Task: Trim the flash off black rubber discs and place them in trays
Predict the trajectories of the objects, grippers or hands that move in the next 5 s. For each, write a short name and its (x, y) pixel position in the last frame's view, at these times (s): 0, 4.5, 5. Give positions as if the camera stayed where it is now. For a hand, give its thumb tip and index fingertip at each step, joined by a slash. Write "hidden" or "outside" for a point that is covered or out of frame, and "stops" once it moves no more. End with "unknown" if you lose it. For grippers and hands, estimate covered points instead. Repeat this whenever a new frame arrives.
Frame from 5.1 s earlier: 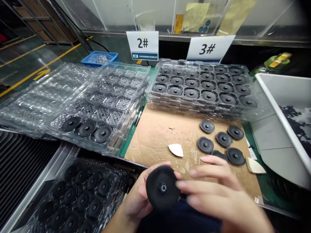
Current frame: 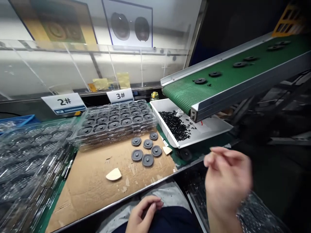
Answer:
right hand: (211, 156)/(212, 151) (170, 116)/(171, 114) (167, 113)/(169, 109)

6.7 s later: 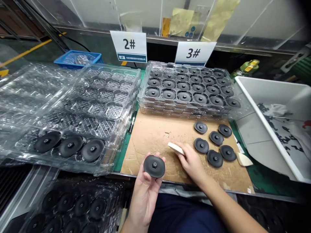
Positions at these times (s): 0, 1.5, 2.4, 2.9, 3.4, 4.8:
black rubber disc: (154, 166) (233, 219) (191, 185) (203, 186) (198, 178) (218, 204)
cream wedge-shaped sponge: (176, 149) (278, 212) (222, 180) (261, 185) (235, 183) (266, 199)
left hand: (145, 170)/(149, 156) (226, 202)/(218, 180) (196, 188)/(186, 164) (205, 198)/(191, 165) (202, 189)/(191, 165) (216, 205)/(210, 181)
right hand: (178, 155)/(173, 146) (260, 204)/(236, 191) (214, 193)/(202, 174) (243, 183)/(236, 167) (226, 197)/(209, 179) (242, 202)/(222, 199)

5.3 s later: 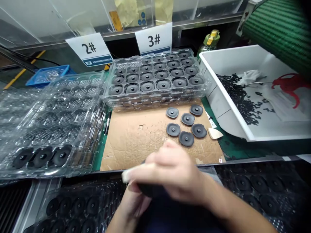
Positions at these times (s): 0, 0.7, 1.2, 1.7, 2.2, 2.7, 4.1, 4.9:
black rubber disc: (150, 184) (139, 171) (130, 164) (131, 159) (133, 162) (138, 169) (169, 170) (244, 151)
cream wedge-shaped sponge: (129, 175) (141, 158) (160, 145) (150, 147) (162, 146) (158, 150) stops
left hand: (141, 175)/(157, 157) (127, 178)/(133, 151) (120, 168)/(127, 149) (118, 167)/(127, 149) (118, 167)/(129, 148) (124, 180)/(136, 152) (152, 170)/(171, 157) (197, 159)/(204, 161)
right hand: (154, 169)/(137, 169) (159, 158)/(147, 147) (159, 153)/(151, 143) (158, 154)/(148, 146) (163, 149)/(158, 141) (161, 153)/(155, 145) (178, 186)/(175, 153) (236, 148)/(247, 142)

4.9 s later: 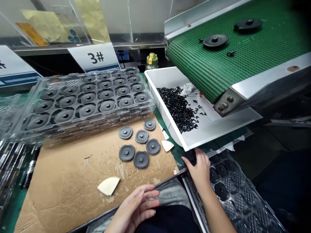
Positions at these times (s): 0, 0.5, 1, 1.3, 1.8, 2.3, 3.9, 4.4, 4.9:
black rubber disc: (153, 146) (153, 146) (116, 206) (73, 228) outside (58, 217) outside outside outside
cream wedge-shaped sponge: (109, 186) (109, 186) (109, 186) (109, 186) (107, 187) (96, 192) (120, 195) outside (62, 208)
left hand: (144, 190)/(153, 187) (134, 193)/(142, 190) (76, 232)/(102, 187) outside/(56, 210) outside outside/(37, 211) outside/(74, 216) outside outside
right hand: (183, 156)/(192, 147) (157, 159)/(156, 142) (112, 221)/(102, 184) outside (101, 190)/(102, 180) (88, 200)/(85, 191) (117, 194)/(109, 191) outside (53, 221)/(31, 230)

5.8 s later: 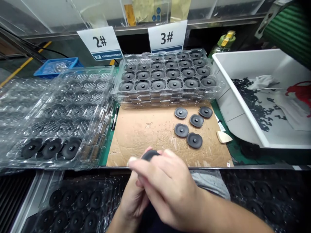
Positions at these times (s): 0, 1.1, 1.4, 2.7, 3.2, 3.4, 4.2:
black rubber disc: (150, 159) (170, 178) (161, 169) (150, 174) (139, 177) (136, 180) (129, 174)
cream wedge-shaped sponge: (133, 162) (163, 162) (167, 161) (154, 186) (160, 153) (161, 147) (107, 167)
left hand: (148, 169)/(150, 153) (155, 179)/(167, 159) (156, 176)/(156, 151) (145, 179)/(149, 154) (121, 186)/(138, 160) (121, 187)/(142, 160) (117, 173)/(133, 153)
right hand: (152, 180)/(137, 166) (186, 166)/(173, 153) (176, 167)/(160, 159) (168, 192)/(150, 183) (165, 151)/(158, 145) (164, 151)/(156, 141) (125, 172)/(111, 169)

